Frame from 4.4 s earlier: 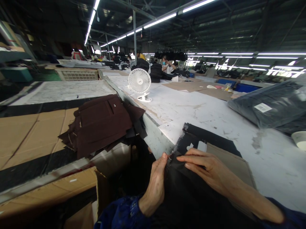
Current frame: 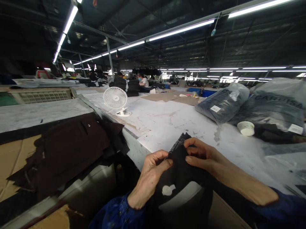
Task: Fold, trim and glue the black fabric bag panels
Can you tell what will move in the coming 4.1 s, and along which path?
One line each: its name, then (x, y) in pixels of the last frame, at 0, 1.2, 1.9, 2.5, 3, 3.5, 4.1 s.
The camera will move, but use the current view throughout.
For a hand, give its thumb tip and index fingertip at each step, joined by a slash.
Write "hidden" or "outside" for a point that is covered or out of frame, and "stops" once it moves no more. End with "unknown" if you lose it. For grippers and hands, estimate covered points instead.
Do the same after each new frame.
black bag panel with tan pocket: (191, 194) (190, 194) (190, 194) (194, 198) (202, 206) (181, 163) (168, 136)
black fabric strap: (218, 188) (201, 193) (200, 197) (199, 197) (208, 206) (175, 155) (157, 126)
left hand: (174, 159)/(174, 162) (167, 159)/(175, 166) (171, 160)/(175, 164) (175, 162)/(176, 172) (184, 169)/(177, 184) unknown
right hand: (184, 157)/(184, 150) (179, 165)/(169, 162) (179, 166)/(168, 163) (186, 153)/(179, 149) (186, 164)/(178, 159) (226, 123)/(218, 114) (208, 186)/(188, 177)

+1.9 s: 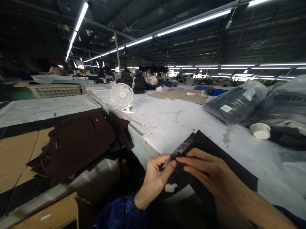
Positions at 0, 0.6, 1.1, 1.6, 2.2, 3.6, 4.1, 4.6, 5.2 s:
black bag panel with tan pocket: (196, 196) (200, 201) (209, 210) (187, 163) (174, 135) (173, 130) (172, 134) (173, 132) (170, 138)
black fabric strap: (207, 200) (206, 200) (215, 211) (181, 155) (163, 125) stops
black fabric strap: hidden hidden hidden hidden (206, 188) (193, 157) hidden hidden (195, 134)
left hand: (177, 160)/(181, 164) (181, 162)/(182, 172) (191, 170)/(183, 185) unknown
right hand: (185, 166)/(174, 162) (193, 153)/(186, 149) (192, 165)/(184, 159) (242, 123)/(233, 114) (215, 189)/(194, 178) (200, 154)/(189, 142) unknown

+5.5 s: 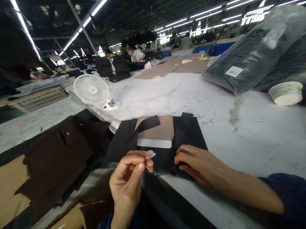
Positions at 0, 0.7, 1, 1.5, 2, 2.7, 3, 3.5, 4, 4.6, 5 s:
black bag panel with tan pocket: (155, 141) (155, 141) (155, 141) (155, 141) (155, 141) (155, 141) (155, 141) (152, 135) stops
black fabric strap: (184, 134) (178, 136) (174, 137) (171, 140) (169, 141) (170, 142) (170, 143) (172, 134) (177, 131) (181, 132) (179, 132)
left hand: (141, 163)/(143, 159) (164, 158)/(164, 166) (163, 161)/(161, 171) (163, 164)/(160, 172) (161, 165)/(157, 167) (148, 172)/(154, 165) (169, 178)/(176, 169) (173, 162)/(180, 160) (181, 162)/(186, 159) (188, 166)/(192, 159) (188, 157)/(190, 157)
right hand: (181, 162)/(178, 168) (180, 162)/(177, 166) (180, 164)/(175, 168) (179, 166)/(172, 172) (180, 169)/(170, 175) (178, 176)/(172, 174) (183, 179)/(178, 174) (195, 168)/(192, 160) (197, 164)/(194, 160) (217, 174)/(199, 161) (204, 157)/(202, 159)

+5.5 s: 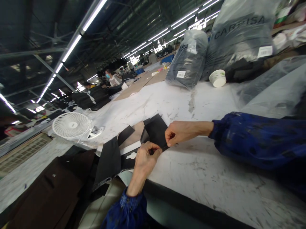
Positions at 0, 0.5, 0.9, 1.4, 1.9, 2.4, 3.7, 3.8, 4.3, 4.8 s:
black bag panel with tan pocket: (131, 144) (132, 144) (131, 144) (136, 140) (138, 139) (138, 139) (138, 140) (138, 139) (141, 139) (142, 138)
black fabric strap: (117, 144) (118, 144) (117, 145) (124, 140) (124, 138) (124, 138) (124, 140) (125, 139) (127, 139) (128, 138)
black fabric strap: (148, 133) (148, 132) (147, 133) (152, 129) (152, 129) (152, 131) (151, 132) (152, 131) (153, 129) (153, 129)
left hand: (159, 150)/(161, 152) (161, 149)/(161, 153) (161, 150)/(161, 153) (166, 147)/(166, 149) (166, 143)/(168, 142) (159, 154)/(158, 152) (156, 149)/(158, 152) (157, 149)/(158, 152) (155, 144)/(159, 142) (157, 147)/(159, 150)
right hand: (170, 146)/(171, 146) (170, 146)/(172, 147) (172, 147)/(173, 147) (172, 143)/(172, 140) (172, 142)/(171, 143) (171, 145)/(172, 142) (164, 148)/(172, 144) (170, 145)/(174, 141) (168, 145)/(167, 145) (165, 146)/(167, 144)

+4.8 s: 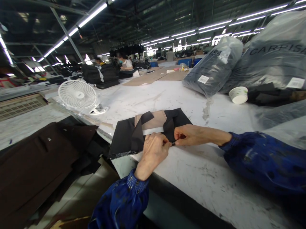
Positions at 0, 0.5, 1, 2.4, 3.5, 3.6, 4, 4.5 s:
black bag panel with tan pocket: (152, 129) (153, 129) (155, 128) (161, 126) (162, 127) (162, 127) (162, 126) (167, 125)
black fabric strap: (139, 125) (141, 125) (142, 125) (149, 123) (148, 123) (148, 123) (148, 123) (152, 121)
black fabric strap: (169, 124) (170, 123) (174, 120) (179, 116) (179, 117) (178, 117) (179, 117) (184, 117)
left hand: (168, 143)/(168, 146) (171, 141)/(172, 144) (167, 142)/(169, 139) (173, 141)/(173, 145) (163, 142)/(161, 147) (162, 142)/(161, 147) (162, 143)/(160, 147) (156, 138)/(159, 133)
right hand: (178, 143)/(179, 142) (183, 141)/(183, 139) (180, 142)/(181, 141) (176, 136)/(183, 138) (176, 142)/(180, 139) (174, 142)/(180, 139) (172, 142)/(178, 138) (168, 139)/(171, 141)

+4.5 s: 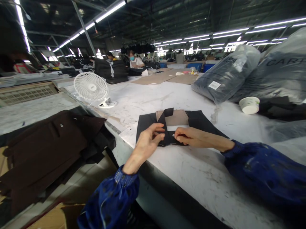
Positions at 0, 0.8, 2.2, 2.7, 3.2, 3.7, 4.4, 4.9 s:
black fabric strap: (162, 120) (160, 124) (166, 127) (165, 127) (169, 125) (168, 125) stops
left hand: (165, 137)/(168, 132) (163, 143)/(164, 147) (165, 146)/(164, 149) (164, 146)/(163, 149) (164, 144)/(165, 141) (162, 145)/(160, 147) (161, 145)/(161, 148) (155, 151)/(155, 145)
right hand: (176, 139)/(178, 142) (173, 144)/(179, 141) (170, 146)/(173, 143) (172, 146)/(173, 141) (170, 142)/(171, 144) (169, 144)/(172, 144) (171, 142)/(173, 141) (164, 146)/(167, 144)

